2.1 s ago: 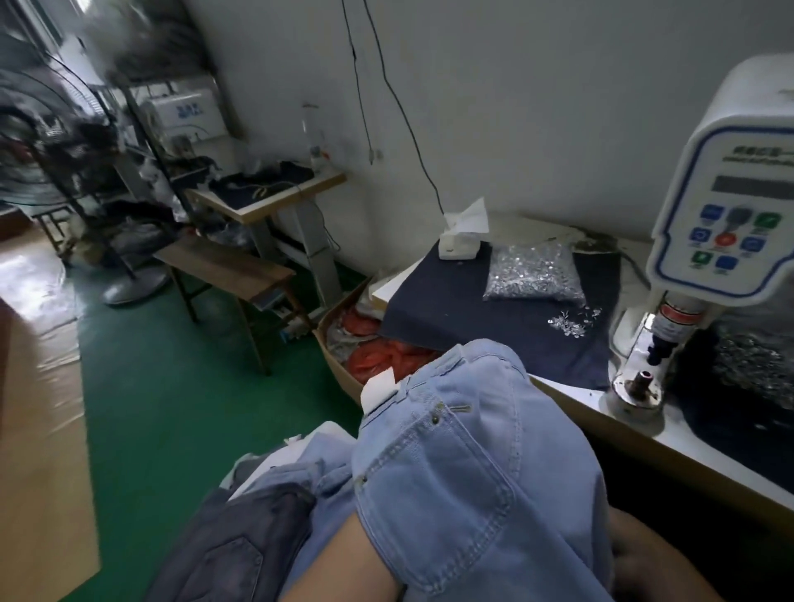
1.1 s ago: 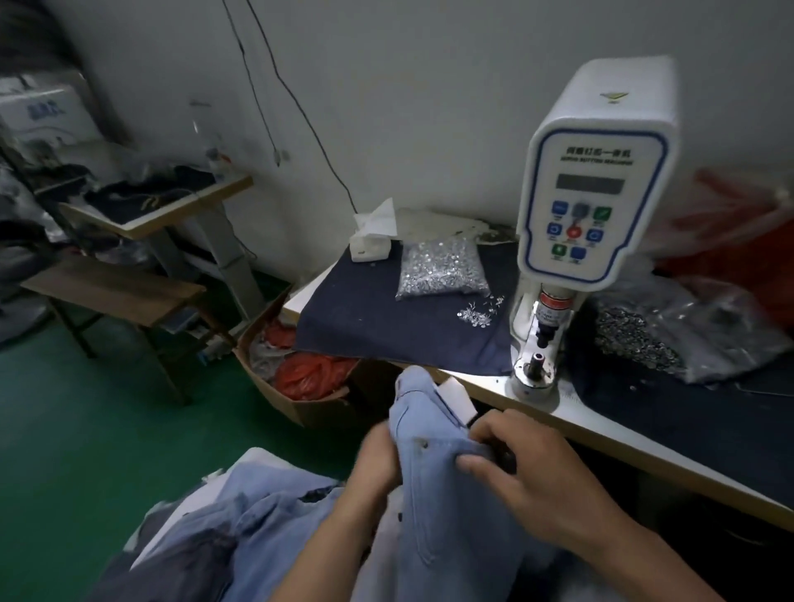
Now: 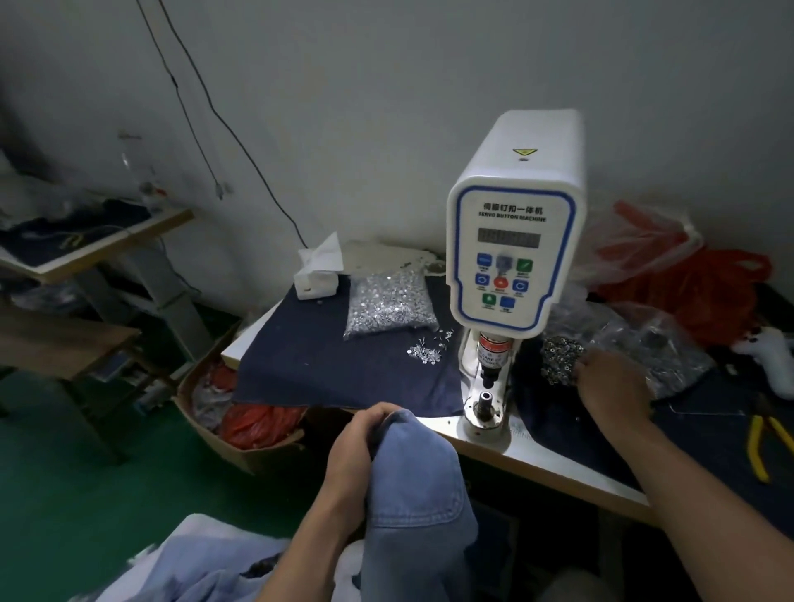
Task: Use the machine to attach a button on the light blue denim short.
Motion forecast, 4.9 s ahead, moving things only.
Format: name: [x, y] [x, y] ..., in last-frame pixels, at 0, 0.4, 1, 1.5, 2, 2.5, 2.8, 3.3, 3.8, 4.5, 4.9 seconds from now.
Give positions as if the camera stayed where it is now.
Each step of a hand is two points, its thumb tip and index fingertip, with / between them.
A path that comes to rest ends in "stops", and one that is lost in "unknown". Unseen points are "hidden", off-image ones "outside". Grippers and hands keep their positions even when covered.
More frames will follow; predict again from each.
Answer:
light blue denim shorts: [416, 509] [403, 487] [426, 460] [428, 460] [438, 491] [445, 489] [448, 488] [446, 493] [451, 522] [537, 545] [523, 522]
small metal button cap: hidden [553, 357] [492, 386] [492, 383] hidden hidden hidden hidden hidden hidden hidden
left hand: [391, 409]/[412, 422] [403, 378]/[407, 391] [425, 354]/[418, 360] [418, 355]/[423, 358] [480, 393]/[478, 397] [477, 389]/[459, 395] [482, 394]/[473, 392] [465, 381]/[466, 397] [457, 396]/[469, 425] [495, 469]/[490, 485] [482, 452]/[491, 462]
right hand: [597, 367]/[587, 386] [554, 358]/[555, 364] [486, 390]/[483, 395] [489, 387]/[480, 391] [557, 388]/[539, 397] [556, 387]/[538, 398] [557, 388]/[539, 398] [551, 394]/[536, 405] [475, 458]/[485, 451] [503, 459]/[515, 468] [524, 425]/[533, 441]

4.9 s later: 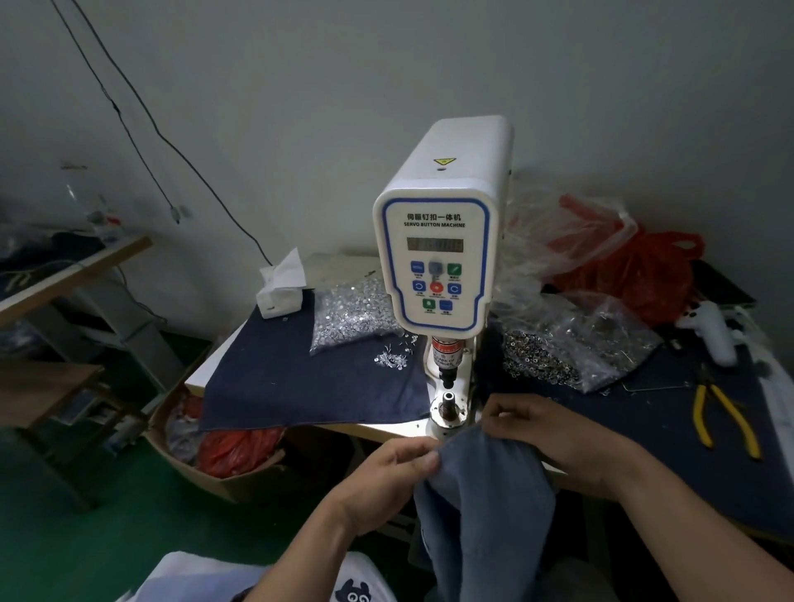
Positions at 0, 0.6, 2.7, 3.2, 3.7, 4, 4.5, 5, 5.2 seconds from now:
light blue denim shorts: [486, 515] [466, 480] [476, 510] [381, 511] [409, 516] [471, 509] [398, 490] [406, 503] [398, 519]
left hand: [444, 452]/[455, 460] [421, 387]/[420, 412] [418, 418]/[426, 448] unknown
right hand: [480, 421]/[489, 435] [473, 391]/[474, 411] [448, 421]/[435, 430] [444, 531]/[430, 485] [472, 430]/[497, 448] [356, 514]/[347, 487] [447, 474]/[442, 478] [464, 386]/[448, 412] [432, 376]/[415, 394]

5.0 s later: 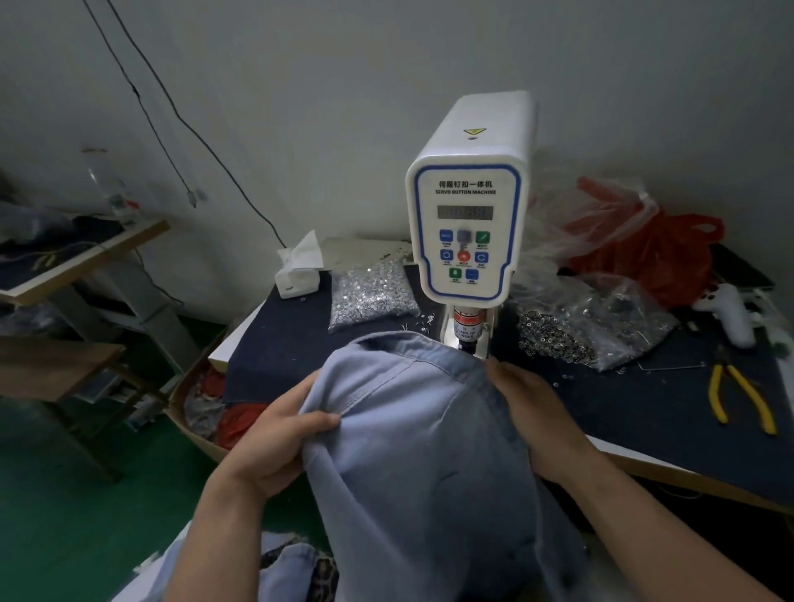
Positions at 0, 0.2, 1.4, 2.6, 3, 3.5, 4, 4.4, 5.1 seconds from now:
light blue denim shorts: [428, 465] [421, 480] [449, 525] [410, 464] [400, 435] [405, 435] [406, 439] stops
small metal button cap: hidden hidden hidden hidden hidden hidden [507, 355] [491, 365] [467, 363]
left hand: [347, 422]/[355, 367] [407, 420]/[361, 368] [425, 395]/[442, 402] [387, 345]/[394, 366] [407, 336]/[396, 341] [402, 333]/[403, 332] [399, 335]/[400, 335] [396, 338]/[398, 336] [385, 348]/[386, 348]
right hand: [484, 357]/[468, 383] [454, 347]/[437, 364] [440, 480]/[449, 468] [552, 345]/[555, 347] [558, 339]/[557, 348] [554, 339]/[549, 333] [516, 353]/[512, 347] [491, 363]/[487, 371] [463, 370]/[472, 376]

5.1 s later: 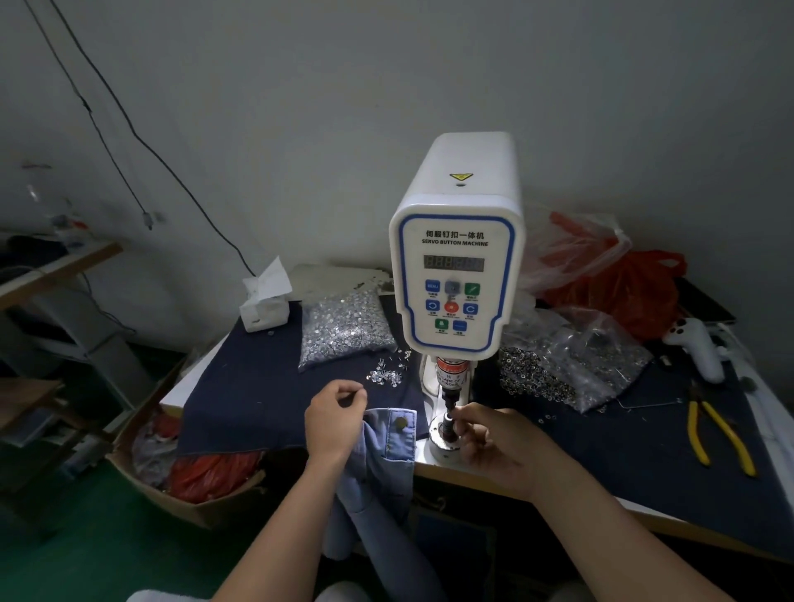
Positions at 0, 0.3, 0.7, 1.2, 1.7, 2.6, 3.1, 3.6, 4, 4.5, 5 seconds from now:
light blue denim shorts: [378, 496] [399, 513] [427, 518] [464, 516] [461, 511] [454, 512] [434, 536] [428, 577] outside [490, 585] [464, 534]
small silver button tack: [360, 391] [392, 402] [422, 414] [450, 410] [449, 411] hidden hidden hidden hidden hidden hidden
left hand: [361, 390]/[362, 391] [391, 406]/[392, 406] [417, 415]/[417, 415] [451, 408]/[447, 410] [448, 412]/[445, 416] [448, 418]/[437, 436] [407, 411]/[425, 436] [412, 471]/[426, 441] [449, 528]/[424, 541] [452, 527]/[440, 494] [430, 452]/[424, 470]
right hand: [447, 417]/[457, 425] [450, 412]/[452, 417] [455, 405]/[458, 411] [516, 410]/[499, 415] [518, 406]/[498, 413] [517, 405]/[497, 414] [452, 494]/[454, 499] [426, 557]/[437, 560] [456, 526]/[476, 555] [484, 476]/[481, 495] [465, 446]/[463, 461]

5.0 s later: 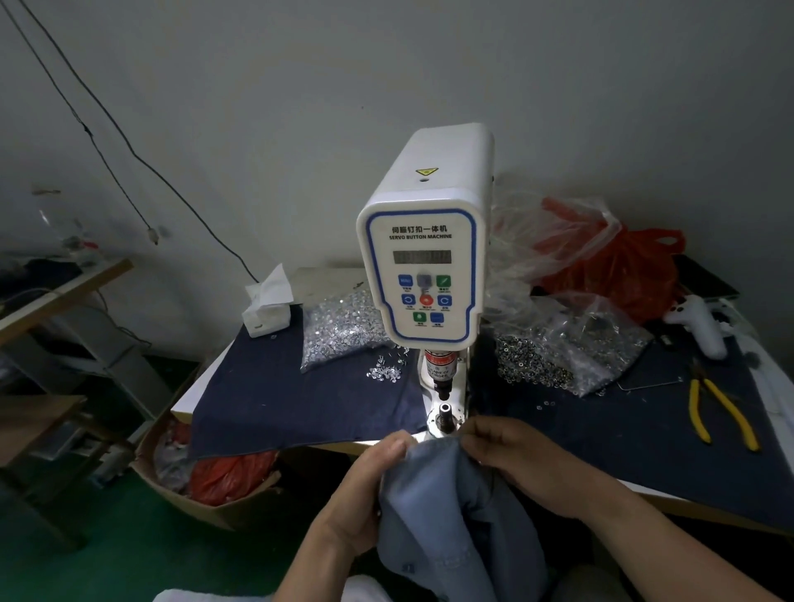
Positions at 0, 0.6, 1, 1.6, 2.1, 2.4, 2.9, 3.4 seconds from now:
light blue denim shorts: [457, 521] [472, 489] [467, 493] [469, 487] stops
left hand: [420, 443]/[416, 461] [423, 403]/[421, 425] stops
right hand: [455, 435]/[455, 450] [467, 407]/[459, 414] [469, 409]/[461, 419] stops

